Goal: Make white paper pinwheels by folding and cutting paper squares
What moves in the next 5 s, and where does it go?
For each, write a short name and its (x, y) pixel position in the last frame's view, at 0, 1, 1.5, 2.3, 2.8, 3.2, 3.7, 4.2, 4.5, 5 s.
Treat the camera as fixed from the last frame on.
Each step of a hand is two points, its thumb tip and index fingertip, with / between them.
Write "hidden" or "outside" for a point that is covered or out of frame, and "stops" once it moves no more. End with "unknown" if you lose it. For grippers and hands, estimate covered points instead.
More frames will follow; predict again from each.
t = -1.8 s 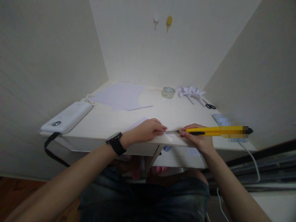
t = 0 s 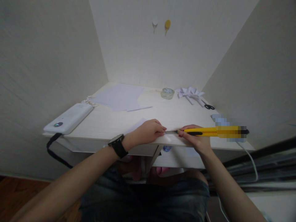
yellow and black utility knife: (210, 132) (211, 133) (211, 133) (212, 133) (211, 133) (211, 133) (212, 128) (213, 126) (211, 125) (210, 127)
folded white paper triangle: (140, 123) (141, 124) (141, 124) (141, 125) (142, 124) (142, 124) (147, 125) (154, 128) (159, 130) (161, 125)
left hand: (164, 134)/(167, 136) (162, 141)/(167, 136) (162, 141)/(166, 136) (163, 140)/(166, 135) (163, 141)/(165, 135) (162, 140)/(165, 135) (159, 136)/(160, 128) unknown
right hand: (178, 131)/(180, 131) (179, 132)/(181, 131) (179, 132)/(180, 131) (179, 132)/(180, 132) (179, 132)/(180, 132) (179, 133)/(180, 131) (186, 124)/(189, 123) (189, 122)/(193, 120) (189, 123)/(192, 121) (183, 127)/(185, 125)

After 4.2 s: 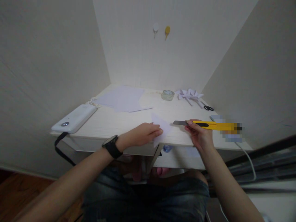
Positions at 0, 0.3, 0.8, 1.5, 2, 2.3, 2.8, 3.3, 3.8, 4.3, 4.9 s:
yellow and black utility knife: (210, 126) (209, 125) (208, 127) (208, 129) (207, 129) (207, 129) (208, 131) (208, 133) stops
folded white paper triangle: (155, 128) (159, 130) (162, 125) (162, 124) stops
right hand: (188, 123)/(192, 121) (188, 123)/(191, 122) (182, 127)/(184, 125) (180, 129)/(182, 127) (180, 129)/(181, 127) (179, 129)/(181, 128) (179, 130)/(180, 129) stops

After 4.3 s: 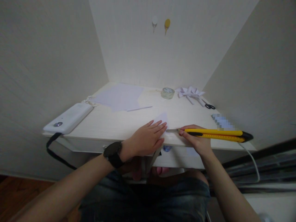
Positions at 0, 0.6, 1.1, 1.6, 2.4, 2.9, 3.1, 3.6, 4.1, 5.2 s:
folded white paper triangle: (160, 120) (161, 121) (161, 121) (161, 121) (156, 125) (155, 126) (156, 128) (158, 122) stops
left hand: (164, 139)/(168, 128) (163, 140)/(167, 130) (163, 140)/(166, 130) (163, 139)/(166, 129) (161, 124)/(156, 113) (162, 119)/(158, 116) (162, 124)/(161, 120) (161, 128)/(163, 120) (162, 129)/(164, 121) (164, 125)/(170, 116)

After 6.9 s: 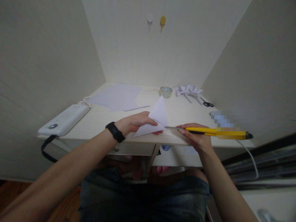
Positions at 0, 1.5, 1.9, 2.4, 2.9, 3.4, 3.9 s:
yellow and black utility knife: (211, 132) (211, 132) (211, 132) (210, 133) (210, 140) (212, 148) (214, 149)
right hand: (180, 132)/(181, 128) (180, 132)/(182, 129) (180, 133)/(181, 129) (178, 132)/(179, 129) (177, 133)/(176, 132) (178, 138)/(175, 137) (178, 134)/(176, 134)

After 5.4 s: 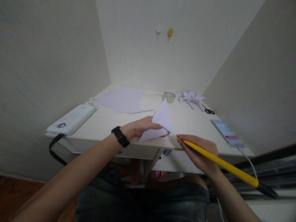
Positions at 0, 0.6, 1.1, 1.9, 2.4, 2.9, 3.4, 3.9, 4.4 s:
yellow and black utility knife: (215, 159) (221, 147) (209, 146) (208, 144) (207, 144) stops
left hand: (163, 130)/(168, 126) (165, 128)/(166, 126) (165, 129)/(162, 127) (164, 129)/(160, 128) (164, 129)/(161, 127) (166, 129)/(166, 123) stops
right hand: (181, 141)/(178, 140) (187, 134)/(189, 132) (180, 132)/(180, 131) (179, 133)/(178, 133) stops

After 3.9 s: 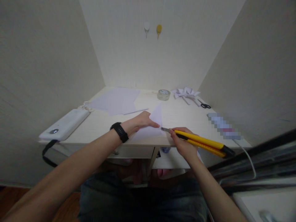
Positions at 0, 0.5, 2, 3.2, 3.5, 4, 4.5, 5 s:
yellow and black utility knife: (198, 141) (198, 141) (197, 144) (198, 147) (198, 146) (196, 149) (198, 147) (206, 144)
left hand: (159, 127)/(158, 123) (159, 127)/(159, 122) (155, 124)/(160, 118) stops

